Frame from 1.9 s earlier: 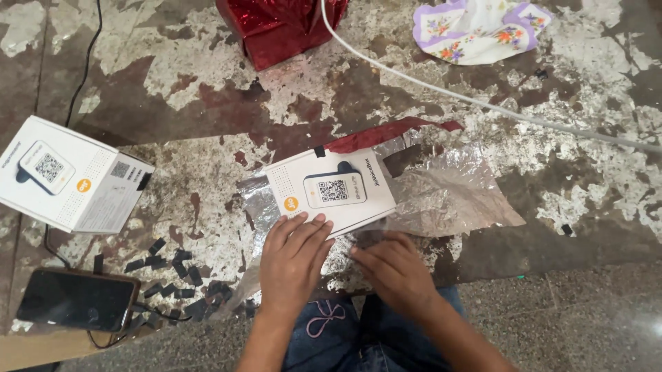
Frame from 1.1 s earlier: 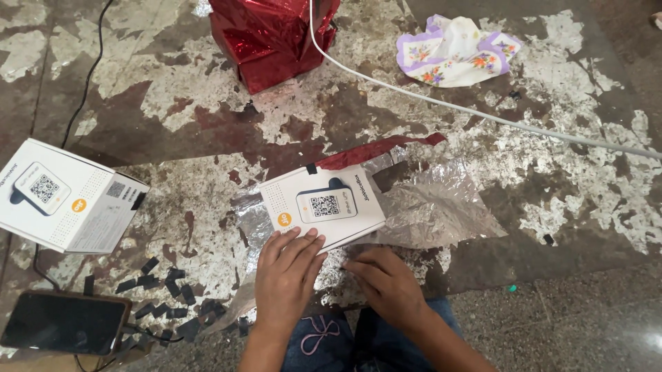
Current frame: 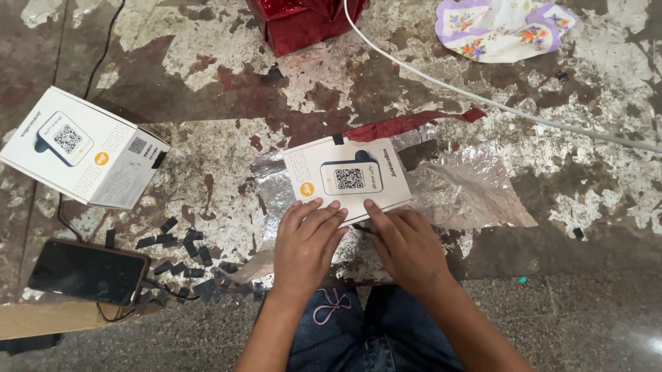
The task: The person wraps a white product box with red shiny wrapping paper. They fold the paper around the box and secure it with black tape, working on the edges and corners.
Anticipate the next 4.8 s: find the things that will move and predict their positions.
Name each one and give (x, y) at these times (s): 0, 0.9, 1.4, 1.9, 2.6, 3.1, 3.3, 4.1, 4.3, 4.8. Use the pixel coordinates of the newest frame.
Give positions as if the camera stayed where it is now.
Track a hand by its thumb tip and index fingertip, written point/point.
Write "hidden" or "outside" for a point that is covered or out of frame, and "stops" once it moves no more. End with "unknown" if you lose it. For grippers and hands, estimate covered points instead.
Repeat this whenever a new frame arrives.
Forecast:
red shiny wrapping paper: (440, 188) (438, 186) (437, 187) (438, 184) (450, 187) (446, 186) (444, 185) (429, 188) (432, 187) (425, 183)
left hand: (346, 231)/(343, 211) (353, 238)/(344, 213) (351, 236)/(345, 219) (352, 237)/(346, 219) (351, 240)/(343, 224) (352, 235)/(346, 221) (354, 233)/(345, 220) (344, 300)/(335, 286) (303, 299)/(311, 280) (287, 281)/(274, 256)
right hand: (371, 236)/(368, 199) (362, 228)/(357, 191) (367, 226)/(360, 198) (367, 223)/(356, 190) (365, 226)/(361, 189) (361, 226)/(359, 187) (355, 231)/(355, 189) (434, 237)/(429, 220) (444, 213)/(445, 197) (414, 211)/(407, 196)

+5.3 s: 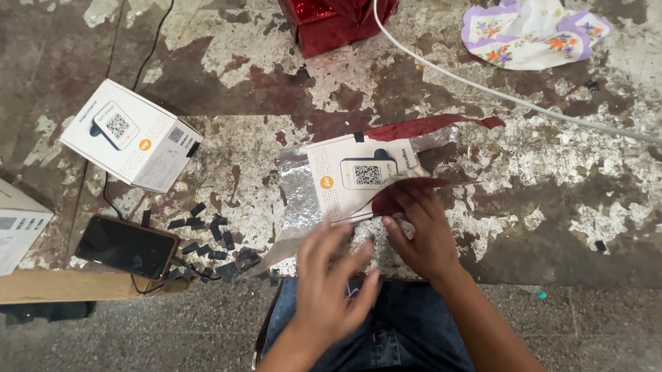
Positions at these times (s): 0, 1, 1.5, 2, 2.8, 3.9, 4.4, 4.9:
white product box: (362, 177) (363, 181) (367, 179) (364, 191) (358, 193) (369, 173) stops
red shiny wrapping paper: (412, 188) (380, 176) (386, 178) (386, 192) (389, 193) (416, 173) (456, 157) (464, 160)
left hand: (372, 272)/(359, 243) (382, 118)/(365, 126) (380, 127)/(373, 124) (375, 138)/(370, 140) (369, 144)/(371, 126) (400, 180)/(386, 145) (397, 261)/(398, 246) (411, 214)/(416, 196)
right hand: (385, 220)/(394, 188) (387, 230)/(392, 200) (424, 165)/(415, 159) (419, 172)/(413, 170) (441, 199)/(441, 184) (405, 230)/(416, 215) (443, 200)/(456, 189) (463, 191)/(482, 182)

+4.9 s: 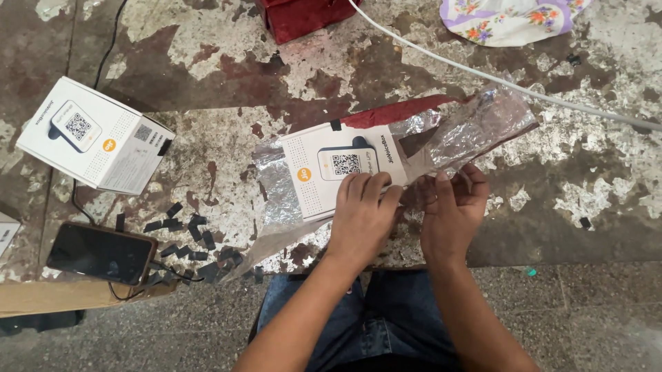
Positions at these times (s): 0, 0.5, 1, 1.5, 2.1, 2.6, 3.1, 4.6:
red shiny wrapping paper: (445, 145) (442, 154) (434, 153) (437, 130) (437, 131) (436, 129) (443, 129) (420, 133)
left hand: (393, 206)/(396, 187) (404, 194)/(404, 165) (406, 193)/(404, 164) (404, 193)/(406, 168) (405, 195)/(402, 179) (405, 193)/(406, 171) (407, 193)/(405, 174) (369, 101)/(376, 115)
right hand: (445, 177)/(465, 166) (411, 214)/(424, 198) (404, 204)/(409, 185) (403, 204)/(411, 170) (436, 175)/(461, 156) (414, 168)/(415, 152) (415, 166)/(410, 157) (395, 178)/(387, 170)

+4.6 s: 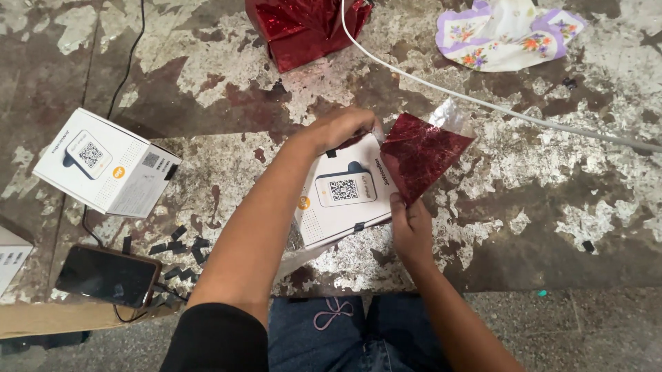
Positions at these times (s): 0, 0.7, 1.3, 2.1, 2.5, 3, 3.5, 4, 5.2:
white product box: (342, 192) (341, 201) (335, 198) (342, 195) (340, 199) (343, 205) (337, 208) (329, 198) (330, 186)
red shiny wrapping paper: (419, 155) (390, 176) (361, 193) (364, 189) (365, 190) (364, 195) (358, 197) (362, 183) (347, 193)
left hand: (369, 124)/(377, 137) (361, 141)/(346, 161) (349, 200)/(352, 188) (402, 88)/(373, 131) (422, 111)/(407, 113) (433, 140)/(408, 141) (420, 160)/(381, 187) (377, 226)/(368, 175) (372, 235)/(355, 204)
right hand: (395, 198)/(387, 190) (394, 201)/(390, 180) (390, 207)/(378, 184) (388, 207)/(377, 182) (388, 209)/(377, 184) (393, 210)/(445, 183) (387, 205)/(393, 175) (388, 202)/(381, 183) (406, 235)/(409, 212)

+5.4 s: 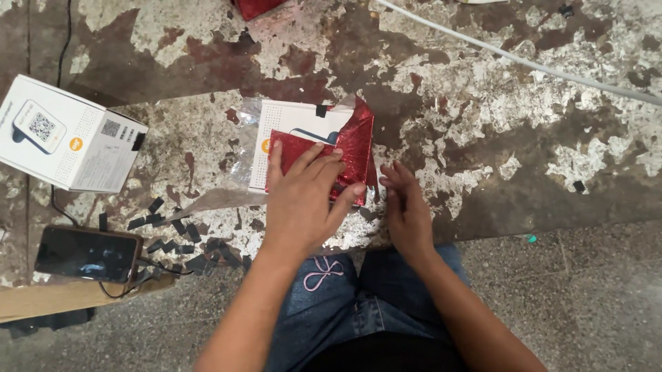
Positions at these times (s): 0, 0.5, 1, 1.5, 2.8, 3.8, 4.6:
white product box: (310, 148) (312, 148) (304, 144) (311, 141) (308, 141) (299, 153) (297, 155)
red shiny wrapping paper: (331, 155) (329, 156) (315, 166) (317, 166) (315, 168) (301, 169) (302, 172)
left hand: (361, 187)/(341, 166) (368, 191)/(353, 159) (340, 215)/(341, 184) (342, 213)/(341, 188) (340, 213)/(341, 192) (285, 245)/(274, 219) (199, 283)/(207, 285)
right hand: (393, 194)/(397, 165) (382, 206)/(384, 169) (356, 233)/(355, 201) (348, 251)/(333, 233) (463, 233)/(470, 216) (329, 218)/(313, 194) (329, 215)/(318, 198)

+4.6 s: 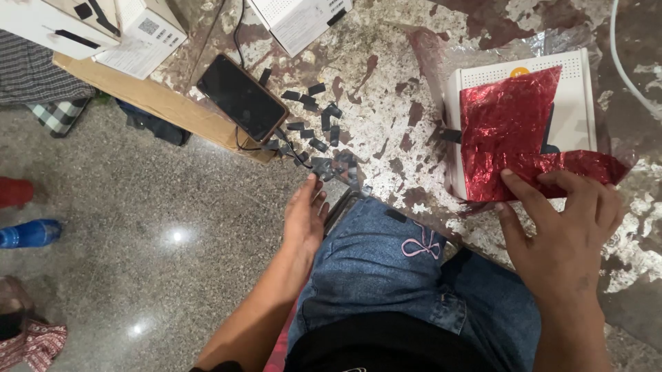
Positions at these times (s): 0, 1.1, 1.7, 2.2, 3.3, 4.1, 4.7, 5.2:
red shiny wrapping paper: (512, 145) (514, 138) (518, 141) (518, 138) (502, 140) stops
left hand: (312, 179)/(314, 184) (474, 234)/(477, 220) (492, 212)/(505, 184) (495, 211)/(506, 189) (475, 221)/(502, 211) (457, 208)/(505, 210) (462, 218)/(504, 208) (460, 216)/(505, 209)
right hand: (504, 206)/(511, 183) (508, 210)/(512, 175) (518, 219)/(590, 157) (538, 205)/(549, 183) (479, 248)/(485, 238) (474, 255)/(479, 248) (476, 223)/(480, 211) (479, 217)/(486, 203)

